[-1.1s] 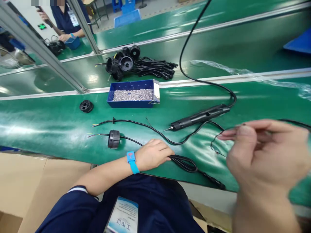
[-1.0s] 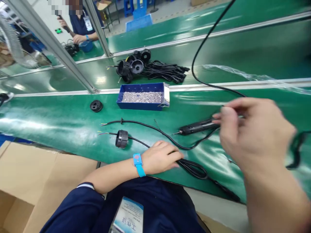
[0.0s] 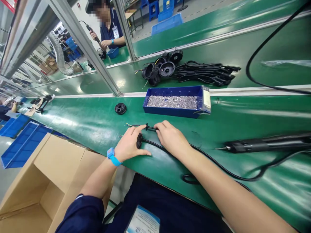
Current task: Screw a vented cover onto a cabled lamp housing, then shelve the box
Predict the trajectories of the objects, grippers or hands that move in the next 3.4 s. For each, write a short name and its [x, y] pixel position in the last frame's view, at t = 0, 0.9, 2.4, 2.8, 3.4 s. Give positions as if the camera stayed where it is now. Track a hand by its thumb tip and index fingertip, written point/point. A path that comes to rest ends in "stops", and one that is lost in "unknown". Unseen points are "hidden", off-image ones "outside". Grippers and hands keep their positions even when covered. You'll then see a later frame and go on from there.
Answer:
black lamp housing with power cable: [139, 140] [138, 139] [103, 127] [91, 122] [106, 119]
black power cable with strain relief: [219, 165] [207, 162] [174, 141] [181, 136] [203, 136]
left hand: [152, 157]/[145, 126] [140, 138]/[144, 128] unknown
right hand: [157, 130]/[155, 129] [152, 141]/[148, 137] unknown

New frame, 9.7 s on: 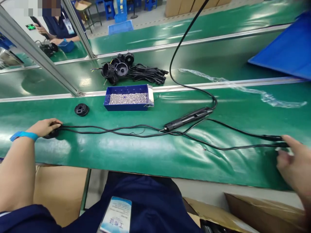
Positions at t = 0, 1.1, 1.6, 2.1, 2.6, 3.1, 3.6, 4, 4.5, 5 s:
black lamp housing with power cable: [52, 132] [55, 131] [57, 127] [63, 121] [70, 114] [70, 114] [65, 117] [62, 119] stops
black power cable with strain relief: [163, 131] [175, 132] [175, 132] [175, 132] [175, 132] [175, 132] [175, 132] [175, 132] [174, 135] [165, 142]
left hand: [61, 125]/[61, 125] [134, 157]/[135, 149] [156, 171]/[150, 151] [150, 136]/[150, 136] [126, 121]/[129, 121] [126, 114]/[125, 120] [156, 146]/[151, 122] [161, 147]/[160, 140] [156, 144]/[158, 143] [155, 144]/[158, 141]

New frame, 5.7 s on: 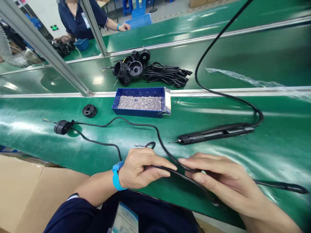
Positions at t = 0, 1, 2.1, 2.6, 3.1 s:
black power cable with strain relief: [180, 164] [182, 166] [179, 159] [187, 157] [190, 161]
left hand: [171, 174]/[178, 171] [178, 191]/[178, 185] [165, 175]/[162, 168] [163, 169]/[157, 166] [162, 170]/[166, 171]
right hand: [191, 171]/[178, 160] [202, 166]/[199, 165] [200, 175]/[204, 176] [200, 166]/[215, 172] unknown

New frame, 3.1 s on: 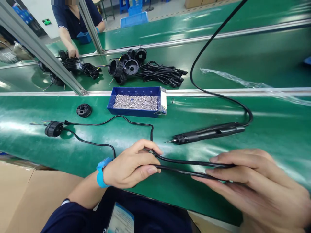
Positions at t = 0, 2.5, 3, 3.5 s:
black lamp housing with power cable: [54, 129] [18, 135] [20, 134] [28, 132]
black power cable with strain relief: [185, 162] [110, 165] [116, 169] [134, 165]
left hand: [157, 172]/[161, 172] [91, 178]/[96, 170] [96, 173]/[97, 167] [98, 173]/[100, 168]

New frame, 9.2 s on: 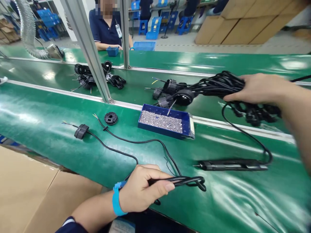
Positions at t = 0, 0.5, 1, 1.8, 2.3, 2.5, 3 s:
black lamp housing with power cable: [82, 131] [80, 132] [76, 129] [84, 122] stops
bundle of black cabled lamp housings: [214, 91] [222, 111] [232, 134] stops
tied bundle of black cabled lamp housings: [100, 76] [100, 76] [100, 76] [99, 78] [98, 78] [98, 78] [109, 79]
left hand: [176, 186]/[177, 192] [177, 186]/[179, 193] [154, 163]/[160, 167] [133, 135]/[142, 137] [134, 135]/[141, 135] [134, 136]/[141, 135] [136, 136]/[142, 138]

